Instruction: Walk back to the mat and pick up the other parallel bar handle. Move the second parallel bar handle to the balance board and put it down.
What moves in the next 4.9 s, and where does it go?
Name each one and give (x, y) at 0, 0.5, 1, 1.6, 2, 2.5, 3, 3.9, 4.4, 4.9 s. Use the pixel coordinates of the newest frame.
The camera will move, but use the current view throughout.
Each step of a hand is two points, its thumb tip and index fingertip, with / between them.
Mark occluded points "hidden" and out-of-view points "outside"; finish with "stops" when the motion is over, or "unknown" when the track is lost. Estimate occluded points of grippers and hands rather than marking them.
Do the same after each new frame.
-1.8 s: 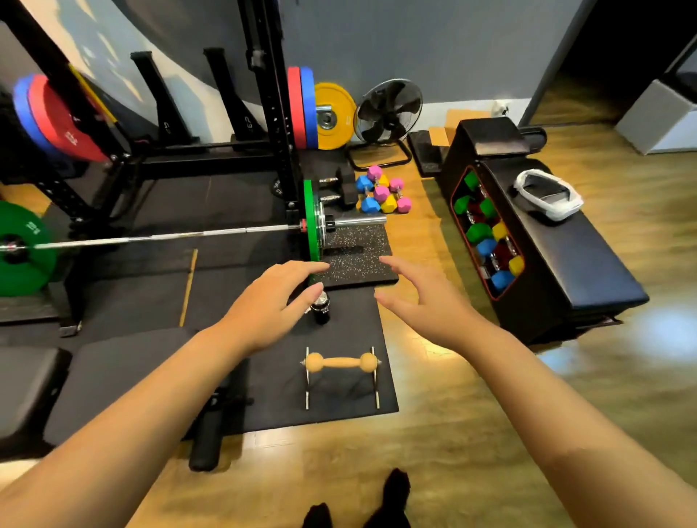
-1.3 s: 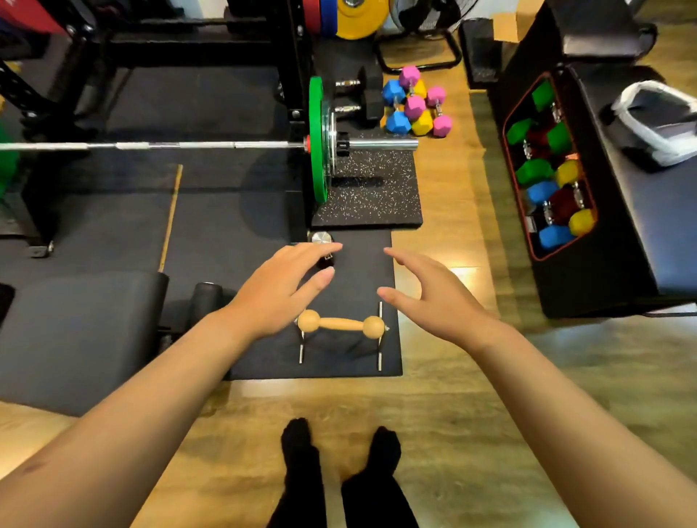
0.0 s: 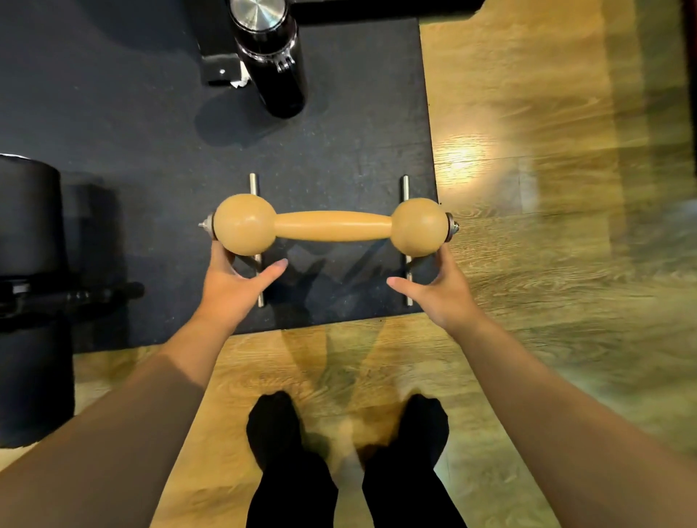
wooden parallel bar handle with metal legs: (332, 225) (333, 226) (330, 215) outside hidden hidden hidden hidden hidden hidden
left hand: (285, 266)/(238, 228) (265, 247)/(268, 250) (243, 254)/(257, 264) (128, 276)/(134, 343) unknown
right hand: (388, 281)/(424, 233) (385, 259)/(395, 250) (401, 265)/(410, 273) (467, 286)/(487, 297) unknown

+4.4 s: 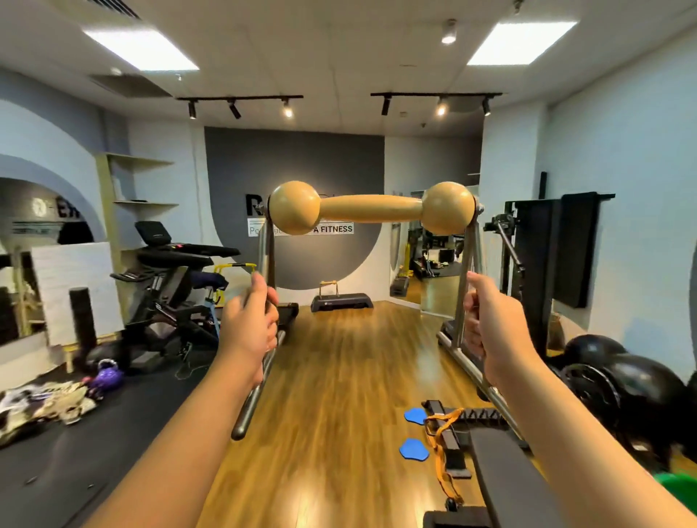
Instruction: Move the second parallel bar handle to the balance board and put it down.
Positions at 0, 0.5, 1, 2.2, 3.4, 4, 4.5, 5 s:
wooden parallel bar handle with metal legs: (370, 208) (355, 217) (344, 216) (347, 220) (353, 215) stops
left hand: (255, 270)/(275, 302) (290, 254)/(300, 275) (304, 241)/(310, 254) (325, 233)/(328, 241) (338, 224)/(340, 229) stops
right hand: (471, 274)/(468, 305) (411, 252)/(412, 270) (383, 240)/(384, 251) (366, 235)/(366, 240) (367, 224)/(367, 227) (366, 223)/(366, 225) (367, 221)/(368, 223) (362, 223)/(363, 225)

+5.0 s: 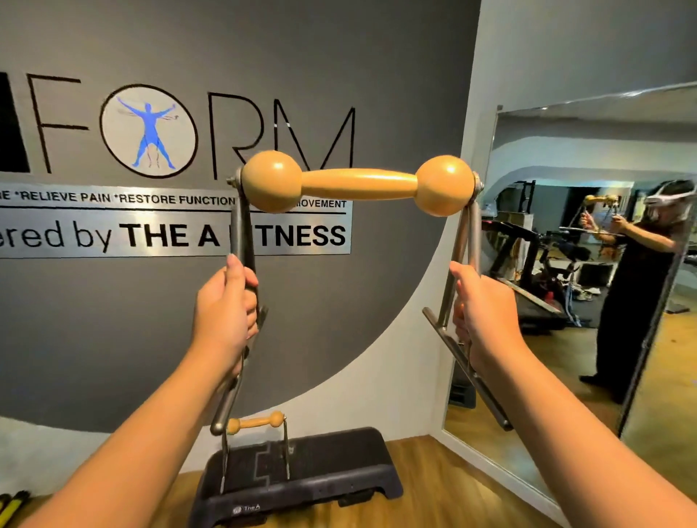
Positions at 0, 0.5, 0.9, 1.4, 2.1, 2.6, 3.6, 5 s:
wooden parallel bar handle with metal legs: (358, 184) (358, 203) (354, 224) (344, 266) (348, 357) (341, 398) (339, 420) (337, 412)
left hand: (232, 255)/(254, 284) (295, 244)/(308, 261) (309, 253)/(316, 267) (296, 283)/(306, 292) (314, 370)/(316, 373) (313, 413)/(314, 418) (309, 437)/(312, 442) (312, 379)/(309, 374)
right hand: (450, 262)/(452, 290) (412, 245)/(414, 263) (396, 254)/(398, 266) (376, 281)/(375, 291) (375, 365)/(375, 372) (370, 410)/(370, 418) (362, 433)/(363, 439) (330, 381)/(332, 370)

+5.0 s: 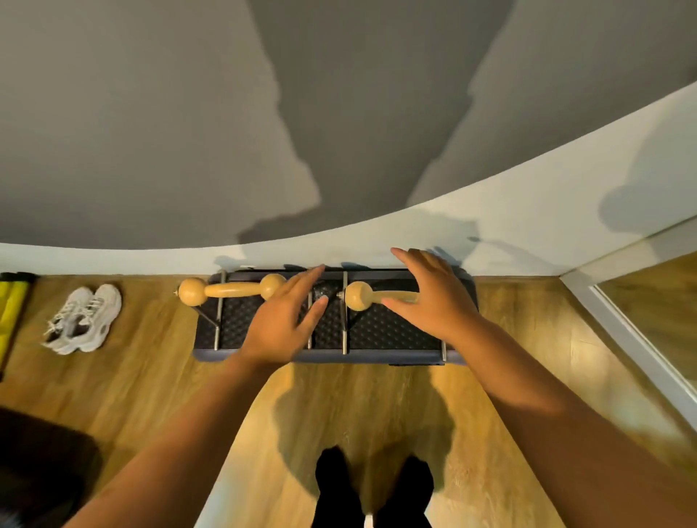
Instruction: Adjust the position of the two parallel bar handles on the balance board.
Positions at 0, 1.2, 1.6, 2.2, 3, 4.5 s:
wooden parallel bar handle with metal legs: (399, 298) (399, 298) (399, 298) (403, 299) (392, 299) (385, 298)
wooden parallel bar handle with metal legs: (232, 290) (232, 290) (232, 290) (233, 296) (254, 301) (260, 303)
left hand: (323, 297)/(320, 266) (255, 313)/(254, 264) (256, 311)/(258, 271) (261, 302)/(255, 297) (281, 305)/(276, 299) (285, 308)/(280, 301)
right hand: (382, 297)/(394, 249) (374, 322)/(368, 271) (382, 324)/(381, 274) (394, 311)/(392, 305) (384, 310)/(381, 306) (377, 308)/(375, 305)

